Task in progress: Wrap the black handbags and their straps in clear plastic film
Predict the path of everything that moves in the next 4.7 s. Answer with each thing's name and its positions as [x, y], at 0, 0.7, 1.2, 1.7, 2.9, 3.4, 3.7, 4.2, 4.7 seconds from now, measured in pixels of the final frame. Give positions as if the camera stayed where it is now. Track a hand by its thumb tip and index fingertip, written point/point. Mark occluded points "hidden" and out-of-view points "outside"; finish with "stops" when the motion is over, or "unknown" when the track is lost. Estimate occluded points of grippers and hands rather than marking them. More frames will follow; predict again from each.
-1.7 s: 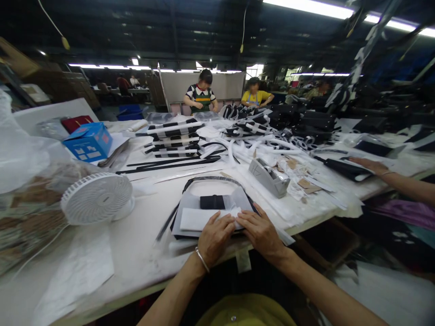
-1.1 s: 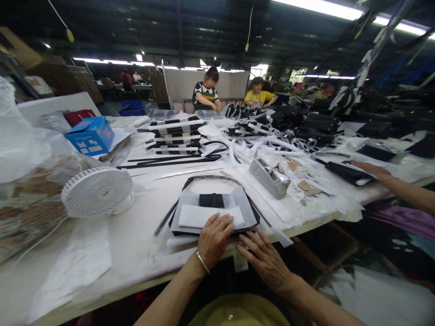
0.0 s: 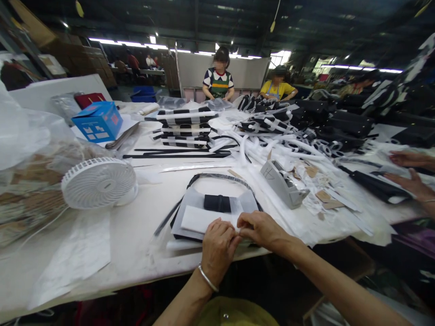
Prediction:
left hand: [239, 235]/[239, 238] [233, 230]/[236, 234] [232, 229]/[234, 236] [233, 228]/[234, 236] [254, 261]/[251, 232] [250, 254]/[251, 234] [247, 253]/[251, 234] [245, 255]/[250, 234] [245, 258]/[251, 234]
right hand: [241, 232]/[239, 231] [241, 225]/[234, 220] [246, 227]/[248, 231] [247, 226]/[248, 230] [243, 228]/[244, 227] [304, 173]/[304, 177] unknown

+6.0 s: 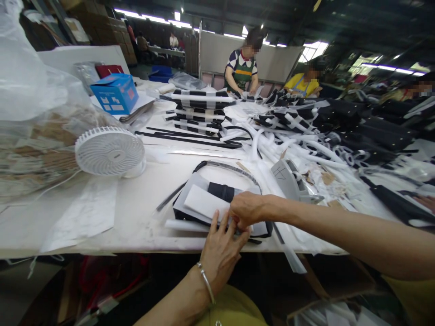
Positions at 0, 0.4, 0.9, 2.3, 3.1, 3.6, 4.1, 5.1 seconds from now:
left hand: [242, 255]/[251, 227] [242, 245]/[251, 225] [240, 244]/[250, 226] [235, 241]/[241, 219] [213, 223]/[220, 202] [202, 214]/[205, 205] [200, 214]/[206, 208] [198, 222]/[203, 211]
right hand: [244, 226]/[243, 226] [234, 225]/[238, 214] [241, 189]/[241, 179] [230, 239]/[236, 210] [242, 228]/[237, 212] [246, 216]/[239, 203] [211, 218]/[206, 205] [214, 217]/[207, 208]

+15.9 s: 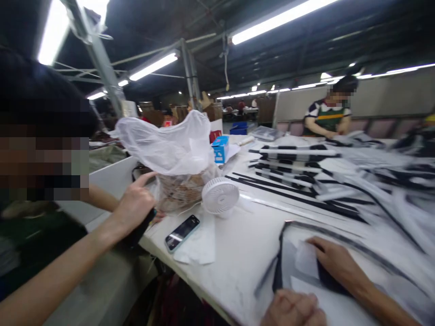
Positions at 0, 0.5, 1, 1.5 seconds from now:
black handbag in translucent wrap with white pad: [330, 281] [353, 300] stops
strip of clear tape: [306, 257] [294, 226] stops
left hand: [303, 320]/[313, 308] outside/[330, 318] outside/[330, 316] outside/[329, 315]
right hand: [311, 246]/[305, 248] [298, 237]/[298, 241] [298, 240]/[305, 245] [302, 256]/[297, 244]

